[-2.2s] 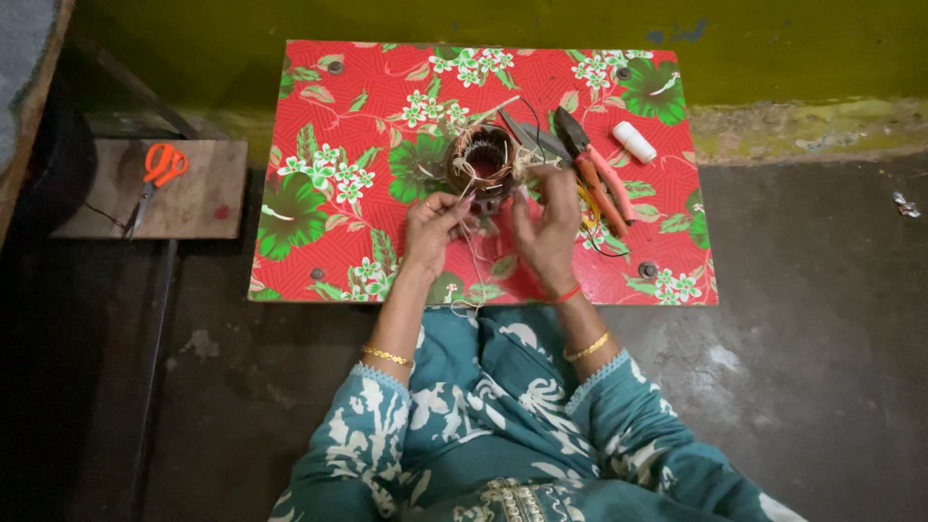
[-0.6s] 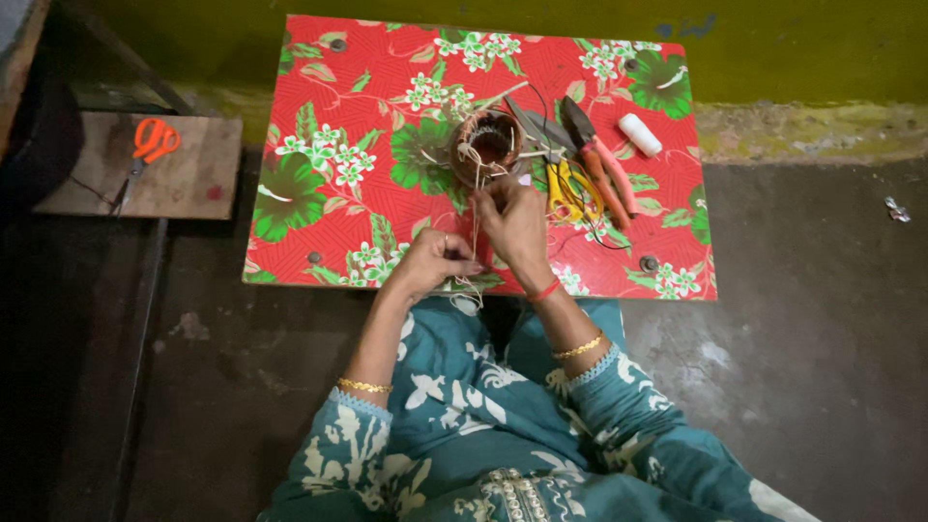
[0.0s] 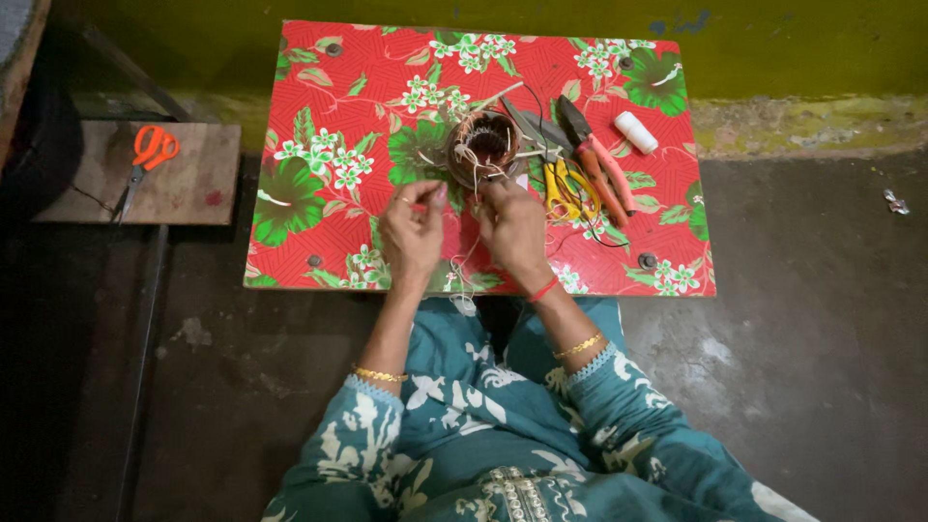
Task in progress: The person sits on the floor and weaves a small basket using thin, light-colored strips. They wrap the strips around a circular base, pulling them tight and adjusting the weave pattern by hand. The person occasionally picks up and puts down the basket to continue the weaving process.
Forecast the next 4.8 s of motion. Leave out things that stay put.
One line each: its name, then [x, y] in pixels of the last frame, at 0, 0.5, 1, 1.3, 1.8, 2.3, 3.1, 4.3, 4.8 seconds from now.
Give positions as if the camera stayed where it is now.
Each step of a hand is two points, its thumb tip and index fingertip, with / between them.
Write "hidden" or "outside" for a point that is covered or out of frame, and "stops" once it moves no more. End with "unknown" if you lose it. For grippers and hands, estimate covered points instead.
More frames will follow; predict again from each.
thin cream-colored string: [473, 232] [470, 205] [473, 222] [464, 209] [490, 177] [486, 177] [465, 224] [467, 232] [473, 203]
left hand: [443, 191]/[440, 185] [481, 205]/[475, 203] [478, 241]/[473, 246] [448, 214]/[441, 207] [492, 185]/[487, 192] [485, 191]/[485, 191] [445, 252]/[447, 253] [413, 192]/[433, 169] [469, 238]/[484, 223]
right hand: [481, 202]/[482, 191] [464, 276]/[457, 258] [481, 203]/[480, 186] [484, 213]/[486, 205] [484, 227]/[483, 212] [490, 173]/[509, 174] [809, 46]/[811, 68] [453, 315]/[447, 306] [501, 211]/[495, 188]

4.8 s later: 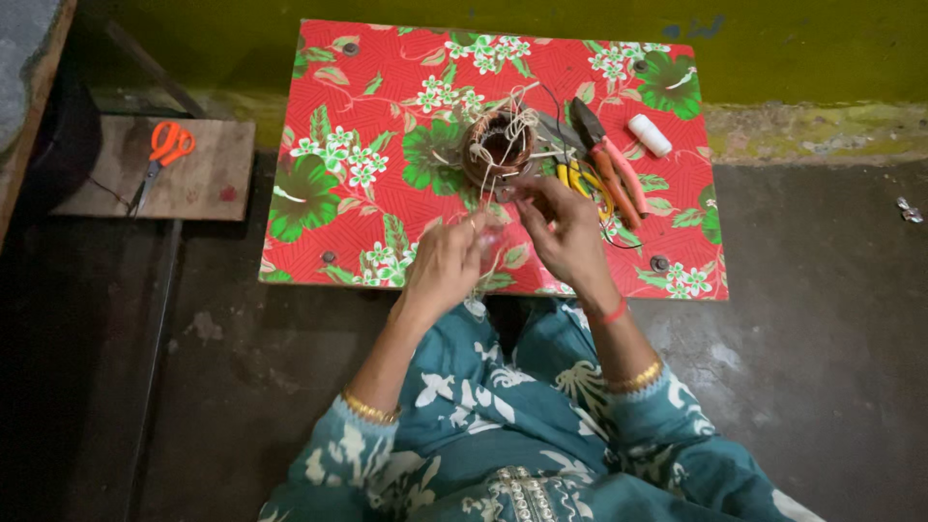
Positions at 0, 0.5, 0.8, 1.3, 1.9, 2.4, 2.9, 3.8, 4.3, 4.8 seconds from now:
thin cream-colored string: [484, 203] [469, 257] [489, 259] [504, 246] [518, 242] [509, 264] [506, 246] [488, 248] [483, 274] [468, 215]
left hand: [479, 238]/[495, 223] [455, 246]/[473, 218] [505, 240]/[519, 212] [515, 289]/[510, 287] [513, 260]/[504, 273] [506, 290]/[487, 283] [496, 256]/[504, 248] [494, 297]/[486, 222] [487, 274]/[485, 264] [452, 232]/[453, 209]
right hand: [512, 211]/[507, 188] [487, 268]/[482, 258] [511, 272]/[502, 268] [490, 224]/[484, 211] [535, 220]/[536, 214] [494, 259]/[499, 239] [531, 203]/[534, 183] [519, 251]/[512, 217] [492, 267]/[495, 259] [513, 229]/[502, 209]

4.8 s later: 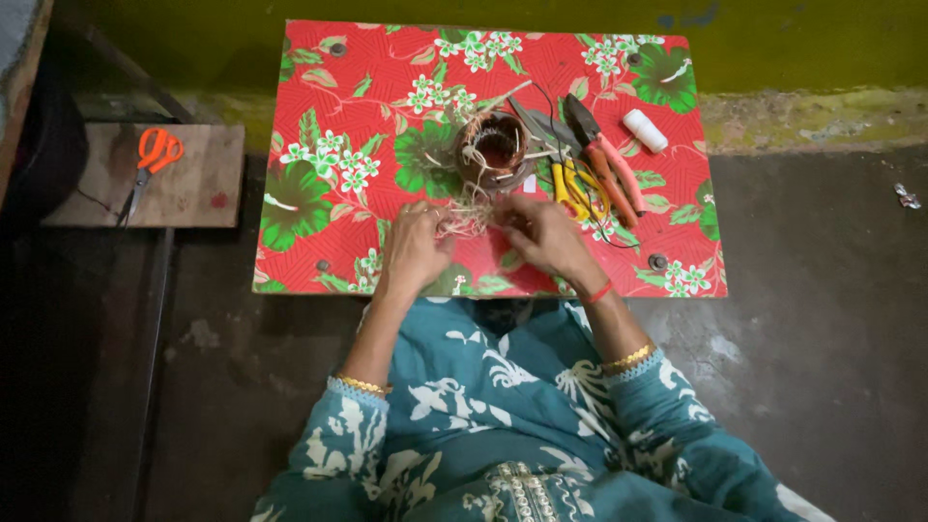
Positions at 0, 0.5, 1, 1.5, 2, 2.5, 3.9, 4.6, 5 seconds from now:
left hand: [449, 236]/[449, 213] [423, 190]/[415, 172] [451, 179]/[428, 163] [492, 188]/[455, 169] [483, 179]/[448, 173] [465, 165]/[450, 171] [449, 165]/[448, 176] [451, 165]/[445, 179] [451, 164]/[445, 184]
right hand: [510, 232]/[499, 212] [511, 224]/[511, 222] [512, 224]/[512, 221] [511, 223]/[511, 222] [560, 153]/[591, 117] [646, 147]/[690, 100] [464, 158]/[477, 152] [482, 171]/[486, 163] [484, 166]/[492, 163]

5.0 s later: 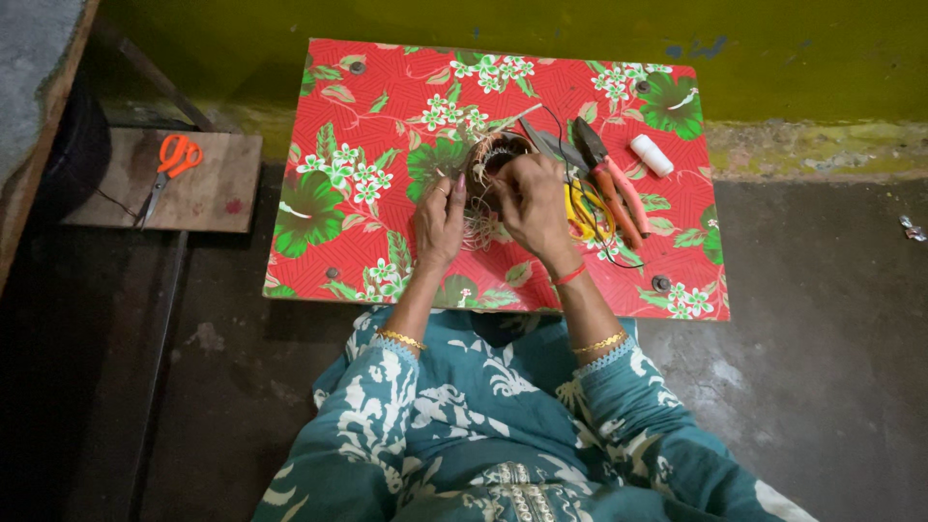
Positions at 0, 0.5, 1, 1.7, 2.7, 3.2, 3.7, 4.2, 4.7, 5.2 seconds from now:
thin cream-colored string: [478, 223] [478, 224] [477, 222] [476, 220] [484, 222] [482, 221] [485, 213] [481, 203] [496, 172] [498, 156]
left hand: [461, 180]/[454, 199] [462, 178]/[455, 194] [462, 177]/[451, 196] [460, 177]/[454, 192] [465, 180]/[460, 201] [463, 181]/[458, 207] [464, 180]/[462, 199] [454, 181]/[456, 188] [495, 189]/[487, 186] [494, 139]/[501, 131]
right hand: [493, 183]/[502, 180] [492, 195]/[499, 185] [491, 196]/[503, 180] [499, 183]/[507, 164] [507, 176]/[513, 180] [504, 180]/[512, 183] [517, 166]/[514, 173] [529, 149]/[526, 140] [565, 124]/[556, 115] [491, 176]/[483, 175]

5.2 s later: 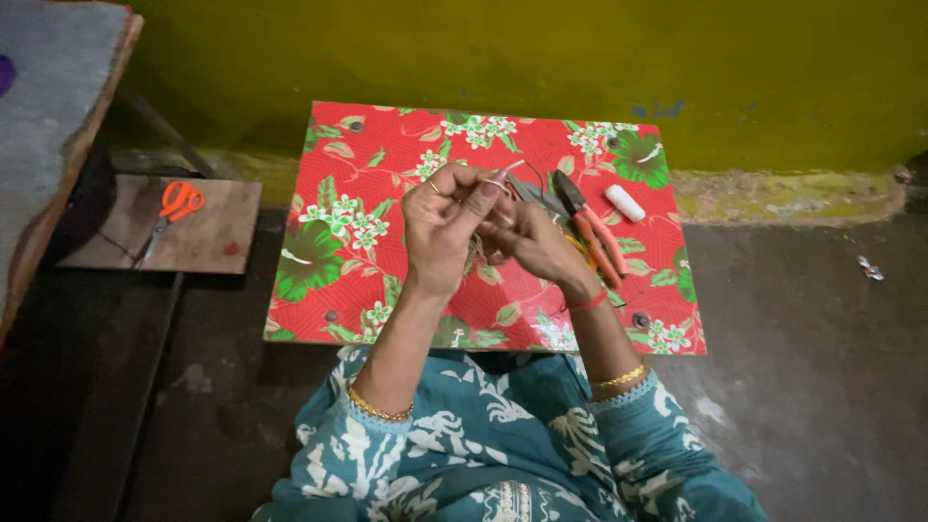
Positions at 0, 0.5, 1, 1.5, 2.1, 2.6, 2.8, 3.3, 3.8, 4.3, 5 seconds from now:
thin cream-colored string: [486, 203] [605, 238] [509, 222] [635, 250] [502, 234] [570, 221] [597, 186] [578, 208] [507, 250] [502, 222] [496, 205]
left hand: [483, 189]/[488, 183] [484, 233]/[488, 228] [487, 210]/[507, 199] [510, 252]/[516, 243] [488, 220]/[497, 201] [496, 237]/[501, 225] [473, 217]/[477, 210] [531, 288]/[538, 283] [528, 332]/[528, 314] [485, 236]/[468, 235] [485, 229]/[475, 230]
right hand: [480, 221]/[473, 220] [644, 176]/[603, 193] [489, 242]/[482, 210] [701, 223]/[650, 234] [494, 241]/[483, 212] [597, 192]/[562, 226] [638, 155]/[593, 177] [597, 175]/[567, 183] [492, 262]/[483, 263] [523, 211]/[524, 206] [514, 184]/[519, 171]

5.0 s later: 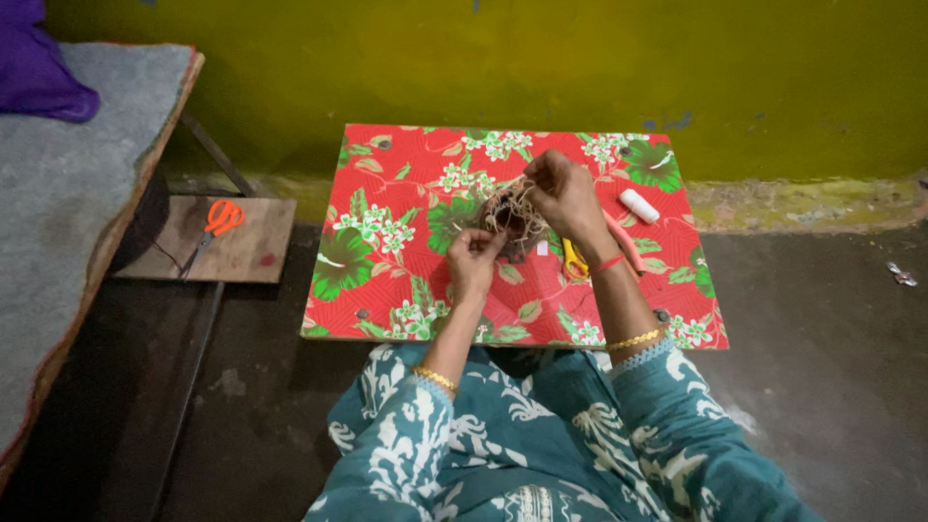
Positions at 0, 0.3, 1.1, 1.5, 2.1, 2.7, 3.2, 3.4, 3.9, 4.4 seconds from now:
thin cream-colored string: [513, 209] [523, 208] [508, 221] [502, 246] [498, 242] [496, 245] [503, 235] [504, 238] [506, 233] [502, 228]
left hand: [504, 232]/[494, 234] [496, 229]/[492, 238] [457, 250]/[465, 250] [433, 248]/[459, 236] [428, 278]/[473, 268] [409, 241]/[406, 240] [499, 251]/[492, 249] [509, 261]/[499, 260] [487, 281]/[485, 280] [476, 270]/[468, 266]
right hand: [529, 187]/[534, 175] [526, 168]/[525, 155] [507, 275]/[496, 250] [483, 328]/[486, 327] [513, 275]/[504, 242] [503, 262]/[503, 257] [495, 281]/[491, 265] [487, 308]/[479, 291] [521, 257]/[514, 240] [520, 241]/[523, 232]

